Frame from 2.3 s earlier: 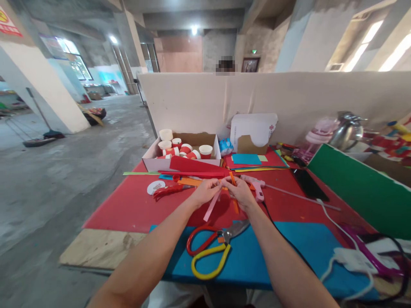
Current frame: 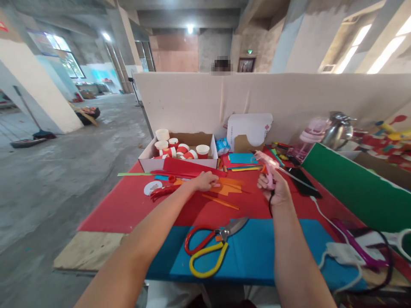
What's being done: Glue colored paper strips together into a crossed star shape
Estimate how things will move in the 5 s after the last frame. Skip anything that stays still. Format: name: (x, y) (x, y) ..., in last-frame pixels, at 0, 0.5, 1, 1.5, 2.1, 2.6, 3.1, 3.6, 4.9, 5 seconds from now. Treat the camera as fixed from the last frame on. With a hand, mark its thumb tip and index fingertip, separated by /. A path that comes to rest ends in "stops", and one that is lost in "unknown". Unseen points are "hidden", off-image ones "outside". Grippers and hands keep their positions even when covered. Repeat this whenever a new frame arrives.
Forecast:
pink hot glue gun: (268, 165) (266, 162) (256, 164) (230, 172) (227, 175) (227, 175) (227, 176) (227, 175) (235, 174) (235, 173)
left hand: (217, 186)/(211, 186) (218, 176)/(214, 179) (208, 177)/(204, 180) (209, 178)/(206, 183) stops
right hand: (268, 166)/(265, 175) (265, 165)/(257, 166) (252, 168)/(249, 172) (228, 178)/(228, 185) (227, 180)/(230, 188) (227, 180)/(231, 188) (227, 180)/(230, 187) (227, 180)/(231, 188) (232, 177)/(234, 185) (232, 177)/(234, 185)

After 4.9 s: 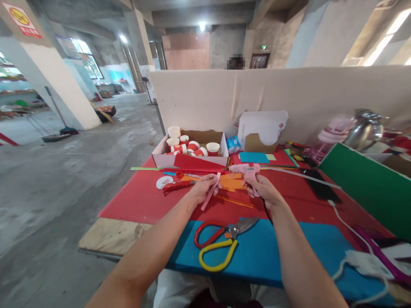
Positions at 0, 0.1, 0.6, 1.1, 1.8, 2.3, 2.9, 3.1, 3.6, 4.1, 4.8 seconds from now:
pink paper strip: (211, 192) (211, 191) (211, 189) (213, 191) (208, 187) (209, 186) (210, 189) (210, 188) (205, 185) (214, 190) (211, 190)
orange paper strip: (234, 201) (234, 201) (234, 201) (234, 201) (234, 201) (231, 188) (237, 198) (229, 187) (229, 172) (240, 194) (242, 188)
pink hot glue gun: (248, 172) (248, 172) (262, 170) (275, 177) (273, 181) stops
left hand: (221, 177)/(218, 180) (221, 177)/(218, 180) (220, 175)/(217, 179) (222, 178)/(218, 181) (217, 173)/(214, 176) (217, 171)/(213, 174) (224, 179)/(218, 181) (223, 178)/(216, 181) (214, 170)/(209, 176) (221, 173)/(223, 179) (223, 175)/(221, 181)
right hand: (244, 176)/(246, 184) (244, 176)/(245, 184) (254, 174)/(255, 177) (271, 180)/(270, 189) (223, 195)/(226, 194) (232, 181)/(233, 183) (225, 183)/(224, 187) (223, 185)/(226, 190) (235, 176)/(234, 171) (232, 177)/(228, 179) (232, 175)/(230, 178)

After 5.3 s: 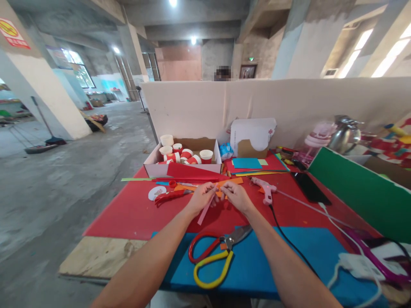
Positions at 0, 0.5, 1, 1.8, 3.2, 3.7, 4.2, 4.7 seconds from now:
pink paper strip: (207, 206) (208, 207) (208, 207) (210, 208) (209, 209) (227, 172) (237, 184) (236, 185)
orange paper strip: (227, 193) (226, 194) (225, 195) (225, 195) (224, 188) (203, 163) (213, 169) (212, 171)
left hand: (221, 186)/(218, 192) (221, 187)/(219, 192) (222, 188)/(220, 192) (223, 188)/(220, 192) (213, 187)/(212, 188) (210, 181)/(207, 182) (218, 186)/(215, 188) (216, 186)/(213, 187)
right hand: (220, 187)/(222, 192) (219, 187)/(222, 193) (219, 187)/(223, 193) (219, 187)/(224, 193) (223, 186)/(223, 183) (225, 182)/(223, 182) (218, 187)/(218, 190) (217, 189)/(217, 189)

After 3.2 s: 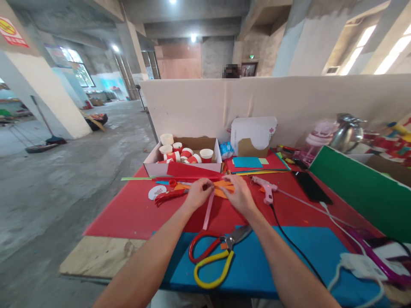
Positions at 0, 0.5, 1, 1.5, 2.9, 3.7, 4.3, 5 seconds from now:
pink paper strip: (209, 208) (228, 171) (237, 183) (236, 184) (228, 191) (202, 193) (213, 172) (210, 175)
orange paper strip: (225, 187) (203, 162) (213, 168) (213, 170) (213, 167) (216, 168) (240, 181) (237, 185)
right hand: (223, 186)/(223, 182) (225, 182)/(224, 181) (218, 186)/(218, 189) (218, 189)/(218, 188) (220, 187)/(219, 187) (219, 188)/(222, 189) (218, 187)/(218, 188) (216, 190)/(216, 189)

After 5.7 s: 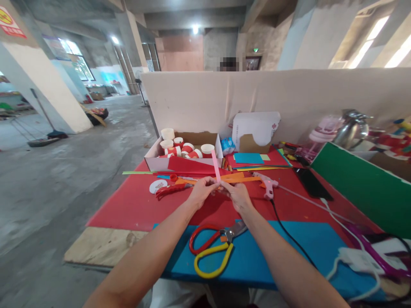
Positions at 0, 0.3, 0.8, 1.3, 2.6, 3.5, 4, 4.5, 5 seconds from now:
pink paper strip: (216, 166) (214, 166) (215, 165) (218, 165) (228, 170) (234, 175) (226, 185) (208, 193) (202, 179)
orange paper strip: (241, 180) (239, 181) (237, 181) (205, 190) (202, 173) (209, 167) (211, 167) (215, 166) (223, 164)

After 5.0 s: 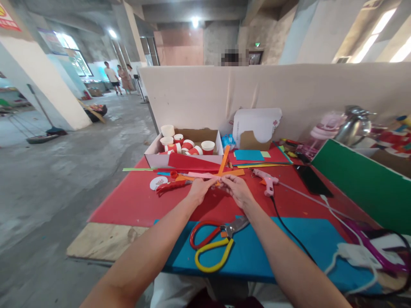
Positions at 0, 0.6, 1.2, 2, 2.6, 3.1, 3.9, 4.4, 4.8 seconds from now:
pink paper strip: (203, 175) (204, 174) (210, 166) (211, 167) (215, 165) (210, 164) (209, 164) (217, 165) (214, 165)
orange paper strip: (224, 161) (228, 165) (234, 171) (235, 173) (238, 175) (231, 174) (232, 169) (239, 175) (237, 174)
right hand: (221, 177)/(222, 179) (218, 181)/(222, 183) (221, 178)/(224, 180) (254, 164)/(253, 167) (221, 179)/(220, 181) (241, 167)/(241, 171) (225, 178)/(226, 177) (221, 178)/(220, 180) (222, 180)/(222, 181)

